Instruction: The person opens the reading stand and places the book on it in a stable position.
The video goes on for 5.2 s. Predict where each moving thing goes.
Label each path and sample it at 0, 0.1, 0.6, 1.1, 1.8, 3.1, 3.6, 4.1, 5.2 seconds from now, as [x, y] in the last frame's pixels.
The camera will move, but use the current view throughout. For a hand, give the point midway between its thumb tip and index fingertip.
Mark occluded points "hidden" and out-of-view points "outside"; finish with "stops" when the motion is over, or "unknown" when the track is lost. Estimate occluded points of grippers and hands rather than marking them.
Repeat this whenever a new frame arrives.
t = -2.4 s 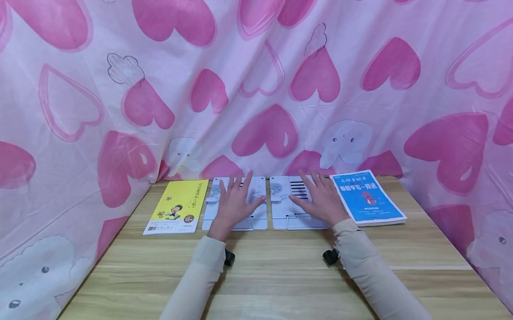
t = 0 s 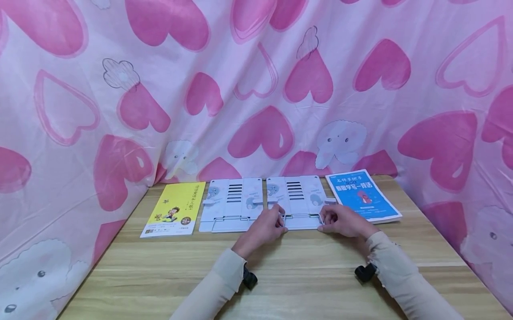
left hand: [288, 224] [287, 227] [287, 229] [279, 208] [274, 206] [269, 197] stops
right hand: [322, 228] [322, 227] [323, 228] [323, 208] [328, 203] [334, 192] [334, 190] [336, 189] [335, 196]

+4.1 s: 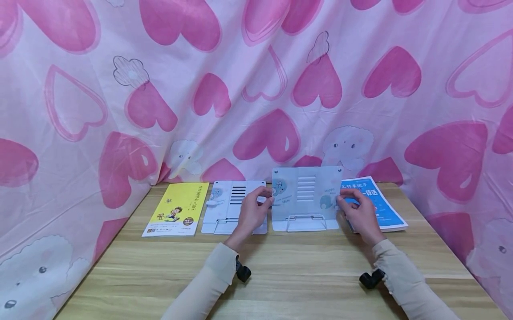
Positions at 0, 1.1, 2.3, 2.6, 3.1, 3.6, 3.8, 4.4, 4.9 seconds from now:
white metal reading stand: [305, 199] [304, 199] [297, 200] [295, 204] [292, 208] [291, 211] [289, 211] [285, 201] [287, 200]
left hand: [275, 196] [272, 197] [276, 196] [275, 197] [281, 177] [302, 204] [297, 202] [276, 193] [276, 192]
right hand: [341, 194] [340, 202] [329, 218] [320, 225] [311, 231] [309, 221] [311, 223] [308, 229] [311, 226]

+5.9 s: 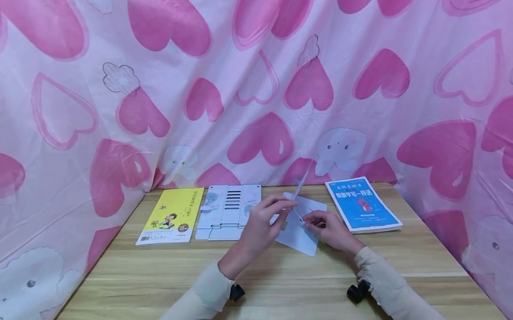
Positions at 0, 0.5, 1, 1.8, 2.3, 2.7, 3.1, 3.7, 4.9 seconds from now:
white metal reading stand: [294, 206] [299, 203] [297, 205] [297, 204] [300, 203] [303, 200] [305, 198] [306, 198] [302, 192]
left hand: [295, 210] [305, 216] [287, 202] [277, 211] [279, 206] [281, 205] [286, 203] [287, 206] [281, 212]
right hand: [305, 225] [305, 224] [300, 225] [289, 226] [291, 224] [300, 221] [307, 219] [321, 220] [333, 208]

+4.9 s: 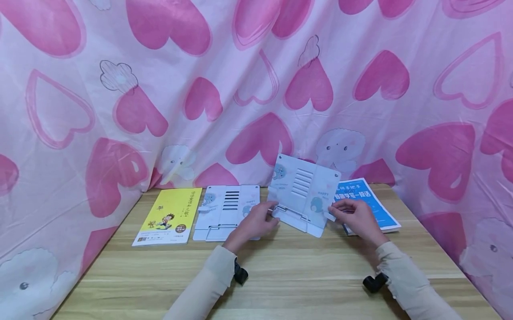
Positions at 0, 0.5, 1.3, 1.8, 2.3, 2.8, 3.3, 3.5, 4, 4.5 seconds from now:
blue book: [362, 203] [362, 203] [362, 203] [362, 203] [361, 206] [361, 206] [364, 210] [365, 212] [368, 210] [371, 197]
left hand: [280, 213] [281, 213] [285, 212] [288, 213] [327, 231] [351, 230] [351, 228] [351, 228] [354, 225] [352, 213]
right hand: [332, 209] [333, 204] [331, 203] [341, 199] [373, 197] [373, 201] [384, 206] [389, 208] [398, 207] [397, 197]

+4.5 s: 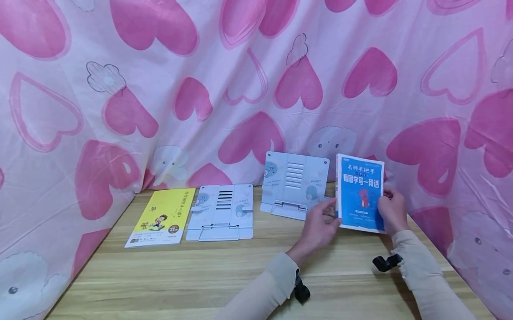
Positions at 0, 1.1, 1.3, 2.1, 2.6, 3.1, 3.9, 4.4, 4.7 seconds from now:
white metal reading stand: [293, 186] [293, 186] [293, 186] [293, 186] [293, 186] [293, 186] [294, 185] [302, 187] [308, 187]
blue book: [361, 194] [323, 179] [313, 177] [297, 169] [298, 172] [298, 178] [297, 180] [307, 184] [313, 183]
left hand: [343, 210] [299, 191] [289, 189] [273, 181] [274, 180] [275, 186] [270, 186] [279, 188] [283, 190]
right hand: [388, 193] [355, 178] [341, 180] [322, 178] [324, 178] [325, 182] [327, 189] [333, 192] [340, 190]

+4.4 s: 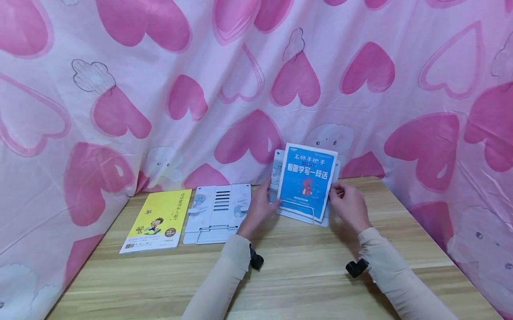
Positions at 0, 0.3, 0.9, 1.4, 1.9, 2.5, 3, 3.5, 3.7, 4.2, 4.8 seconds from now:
white metal reading stand: [303, 187] [309, 187] [312, 187] stops
blue book: [306, 182] [312, 182] [315, 183] stops
left hand: [277, 187] [282, 189] [284, 191] [287, 191] [282, 188] [262, 202] [246, 220] [218, 232] [211, 235] [205, 238] [203, 241]
right hand: [333, 190] [339, 188] [344, 187] [342, 184] [310, 200] [276, 216] [251, 223] [234, 229] [234, 231] [236, 231] [235, 235]

